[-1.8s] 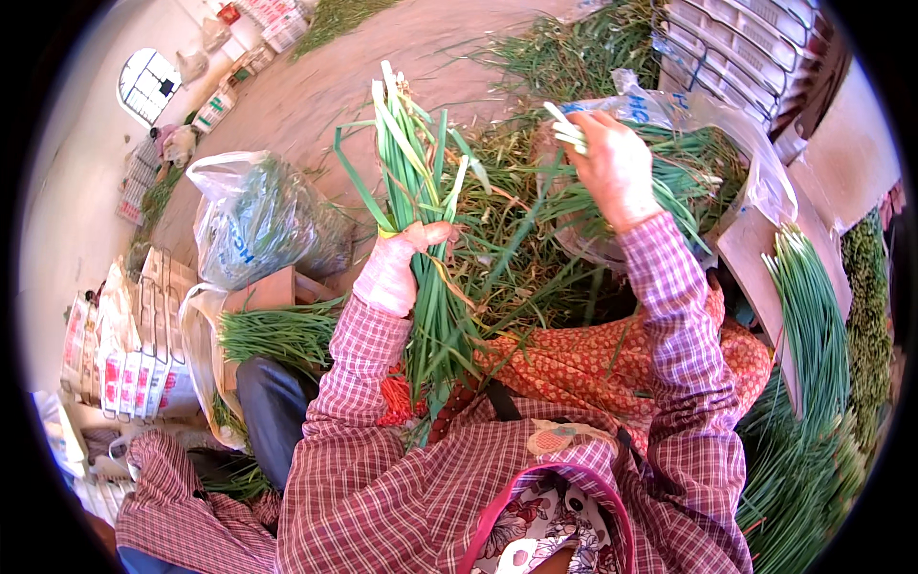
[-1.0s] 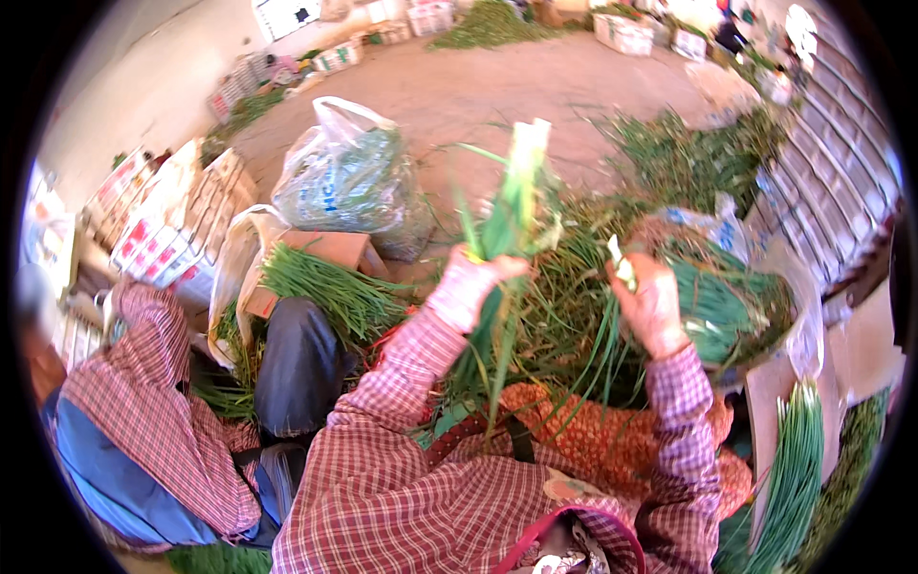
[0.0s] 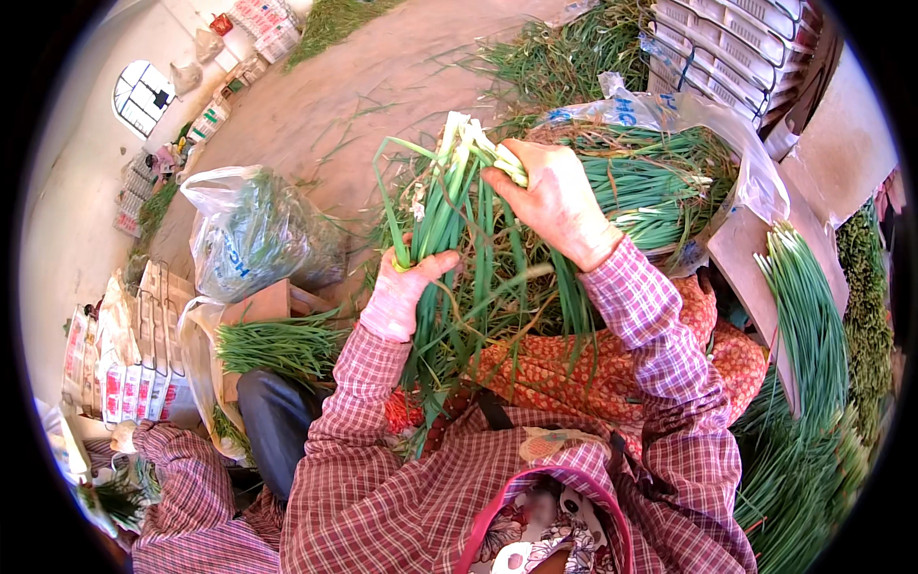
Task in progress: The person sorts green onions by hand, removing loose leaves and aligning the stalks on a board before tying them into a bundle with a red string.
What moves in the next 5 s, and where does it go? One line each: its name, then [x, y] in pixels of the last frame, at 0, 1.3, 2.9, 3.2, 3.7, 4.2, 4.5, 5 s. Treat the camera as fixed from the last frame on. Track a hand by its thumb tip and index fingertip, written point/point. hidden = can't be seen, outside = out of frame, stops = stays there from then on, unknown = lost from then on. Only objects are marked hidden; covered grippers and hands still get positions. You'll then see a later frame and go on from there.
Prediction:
bunch of untrimmed green onions: [438, 244] [428, 272] [419, 249] [402, 241] [425, 231] [435, 230] [441, 246] [419, 236]
bunch of cleaned green onions: [552, 230] [566, 198] [539, 232] [530, 250] [525, 260] [513, 234] [515, 244] [577, 222]
left hand: [453, 257]/[445, 234] [435, 269]/[437, 250] [437, 234]/[429, 212] [409, 213]/[419, 197] [419, 203]/[430, 197] [462, 223]/[449, 203] [442, 221]/[449, 199] [419, 212]/[428, 196]
right hand: [487, 174]/[502, 161] [509, 158]/[529, 134] [507, 190]/[499, 176] [476, 210]/[484, 194] [474, 246]/[479, 222] [453, 183]/[476, 162] [459, 186]/[477, 177] [534, 157]/[532, 151]

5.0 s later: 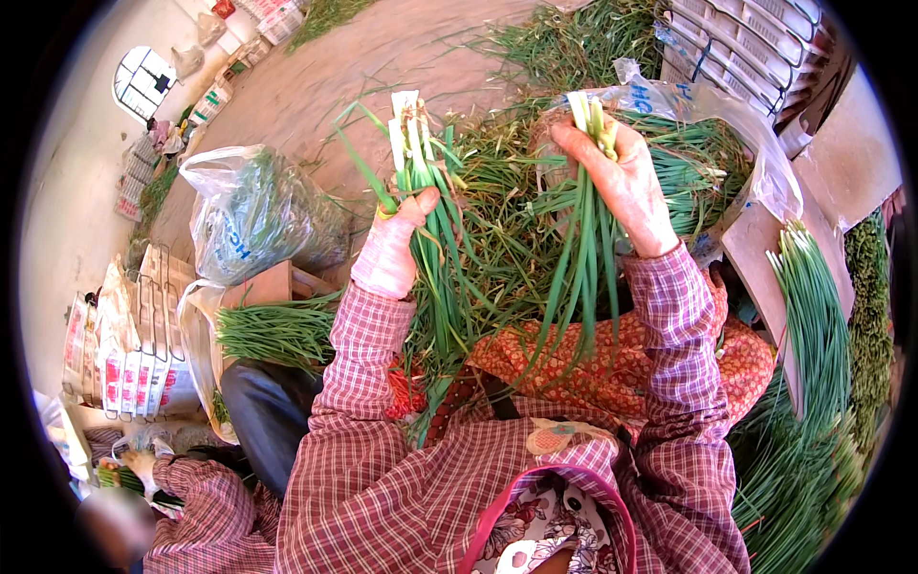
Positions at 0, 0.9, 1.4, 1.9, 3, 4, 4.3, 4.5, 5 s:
bunch of untrimmed green onions: [427, 218] [438, 230] [398, 249] [343, 273] [443, 227] [453, 221] [411, 209] [399, 214] [439, 216]
bunch of cleaned green onions: [594, 208] [576, 222] [615, 206] [631, 200] [619, 195] [550, 260] [563, 257] [607, 246] [567, 242]
left hand: [429, 193]/[437, 176] [441, 205]/[448, 198] [396, 222]/[407, 219] [336, 227]/[340, 229] [456, 196]/[461, 196] [463, 192]/[459, 181] [402, 173]/[415, 172] [402, 177]/[404, 164] [462, 198]/[456, 176]
right hand: [551, 139]/[548, 133] [516, 160]/[517, 155] [577, 126]/[580, 126] [597, 115]/[593, 109] [585, 96]/[582, 90] [495, 196]/[500, 161] [522, 200]/[521, 183] [576, 173]/[566, 163] [519, 159]/[522, 133]

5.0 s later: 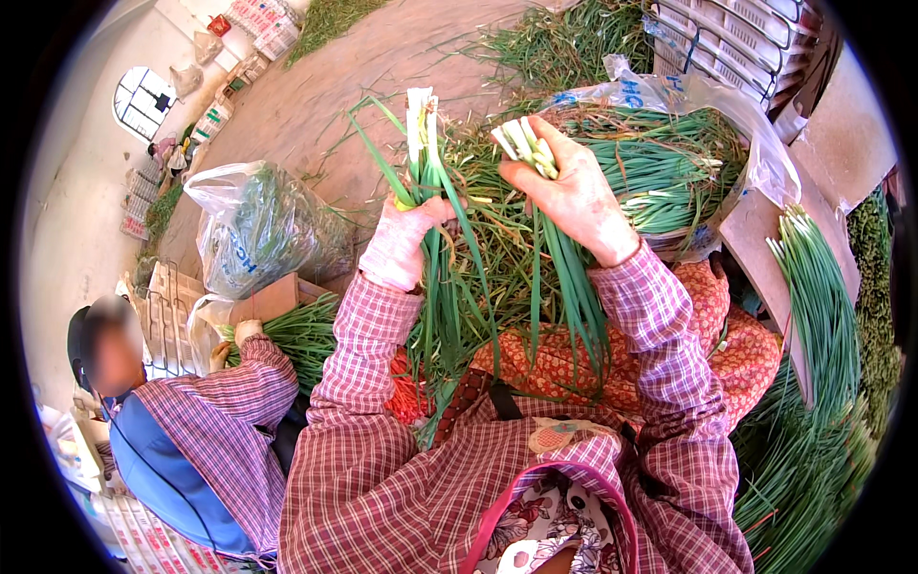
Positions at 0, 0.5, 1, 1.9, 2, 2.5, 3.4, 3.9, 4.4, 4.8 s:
bunch of untrimmed green onions: [435, 222] [450, 225] [415, 233] [419, 231] [403, 230] [384, 233] [429, 238] [413, 242] [418, 242] [420, 247]
bunch of cleaned green onions: [559, 241] [530, 245] [580, 218] [535, 262] [541, 268] [582, 225] [533, 237] [551, 219] [514, 227] [564, 207]
left hand: [455, 203]/[450, 182] [470, 216]/[469, 184] [416, 202]/[433, 202] [426, 208]/[427, 192] [412, 202]/[414, 185] [374, 191]/[388, 185] [430, 196]/[434, 173] [418, 217]/[419, 199] [438, 224]/[432, 203] [425, 225]/[440, 219]
right hand: [507, 162]/[509, 137] [464, 178]/[479, 154] [539, 147]/[544, 127] [475, 221]/[481, 197] [484, 232]/[490, 210] [553, 158]/[548, 152] [470, 183]/[476, 169] [502, 161]/[526, 149] [454, 180]/[486, 158] [507, 150]/[531, 142]

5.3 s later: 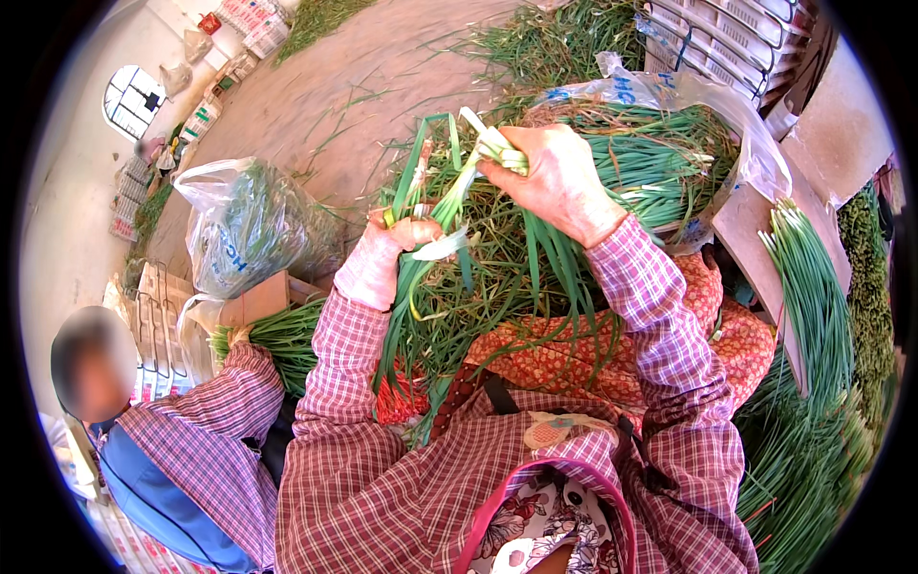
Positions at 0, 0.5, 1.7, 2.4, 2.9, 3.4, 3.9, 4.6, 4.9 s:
bunch of untrimmed green onions: [419, 244] [403, 258] [429, 253] [384, 259] [422, 232] [427, 212] hidden hidden hidden
bunch of cleaned green onions: [542, 218] [590, 197] [520, 246] [591, 202] [534, 227] [564, 206] [620, 96] [608, 157] [553, 189]
left hand: [430, 227]/[439, 222] [392, 243]/[416, 228] [447, 228]/[451, 195] [389, 243]/[393, 215] [439, 219]/[454, 197] [425, 188]/[467, 193] [387, 253]/[378, 213] [372, 178]/[373, 160] [486, 207]/[474, 110]
right hand: [482, 169]/[501, 158] [539, 123]/[554, 104] [459, 206]/[480, 197] [541, 141]/[562, 128] [497, 161]/[492, 153] [516, 144]/[517, 135] outside [622, 63]/[601, 45] [574, 89]/[554, 70]

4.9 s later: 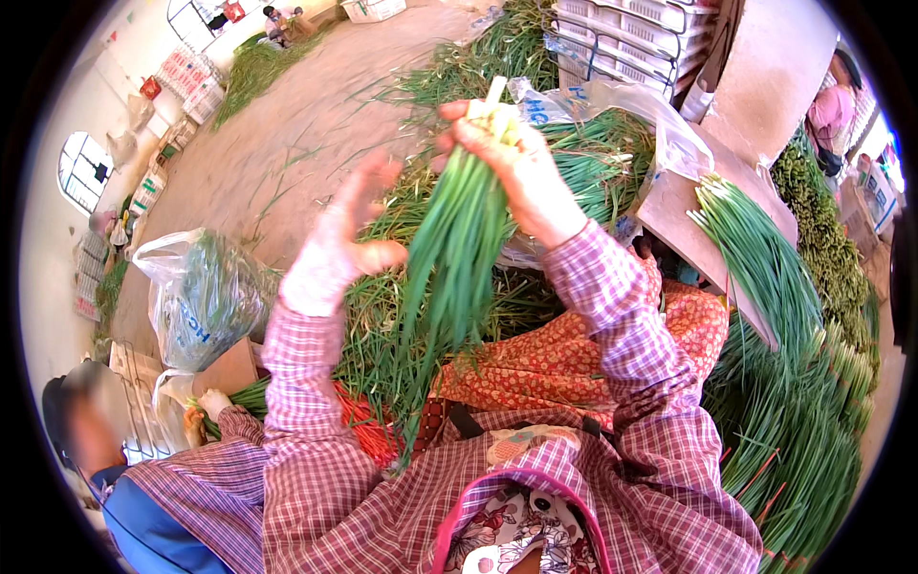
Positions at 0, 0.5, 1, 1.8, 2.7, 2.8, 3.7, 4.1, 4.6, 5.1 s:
bunch of cleaned green onions: [462, 222] [424, 274] [409, 252] [326, 247] [365, 239] [372, 261] [431, 218] [556, 297] [561, 305] [655, 124]
left hand: [406, 250]/[386, 163] [451, 291]/[449, 263] [428, 266]/[417, 233] [360, 242]/[384, 189] [380, 262]/[378, 224] [389, 262]/[399, 230] [454, 215]/[464, 189] [569, 297]/[577, 261] [561, 233]/[577, 235] [640, 0]/outside
right hand: [464, 128]/[447, 113] [555, 78]/[543, 88] [462, 166]/[475, 158] [415, 219]/[438, 212] [518, 137]/[508, 138] [499, 176]/[496, 158] [454, 99]/[477, 51] [533, 166]/[518, 158] [519, 188]/[525, 151] [608, 164]/[694, 56]

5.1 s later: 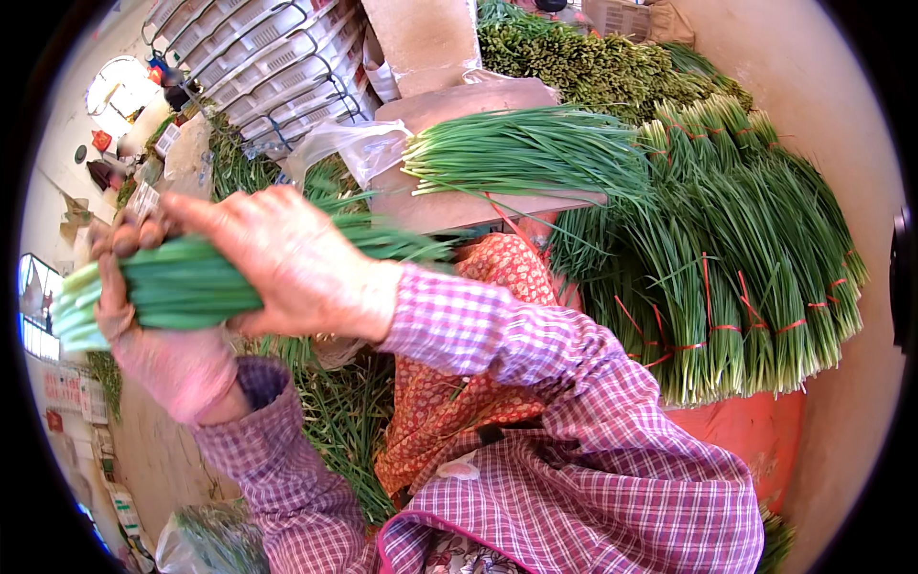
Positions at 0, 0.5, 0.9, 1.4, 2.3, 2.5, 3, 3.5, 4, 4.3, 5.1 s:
bunch of cleaned green onions: [215, 280] [562, 65] [513, 118] [500, 149] hidden hidden hidden hidden hidden hidden hidden
bunch of untrimmed green onions: hidden hidden hidden hidden [325, 252] [303, 258] [231, 316] [245, 432] [247, 461] [238, 429] [240, 400]
left hand: [112, 262]/[120, 229] [339, 115]/[340, 104] [424, 104]/[428, 88] [474, 134]/[466, 127] [348, 246]/[323, 232] [320, 254]/[295, 240] [233, 301]/[232, 278] [252, 422]/[244, 389] [227, 448]/[218, 437] [208, 422]/[202, 401] [234, 467]/[233, 419]
right hand: [245, 312]/[192, 186] [540, 77]/[517, 37] [507, 129]/[481, 96] [489, 161]/[482, 120] [470, 172]/[464, 129] [428, 201]/[413, 169] [243, 279]/[239, 202] [250, 373]/[258, 366] [270, 380]/[269, 350] [277, 458]/[256, 413] [273, 413]/[269, 418]

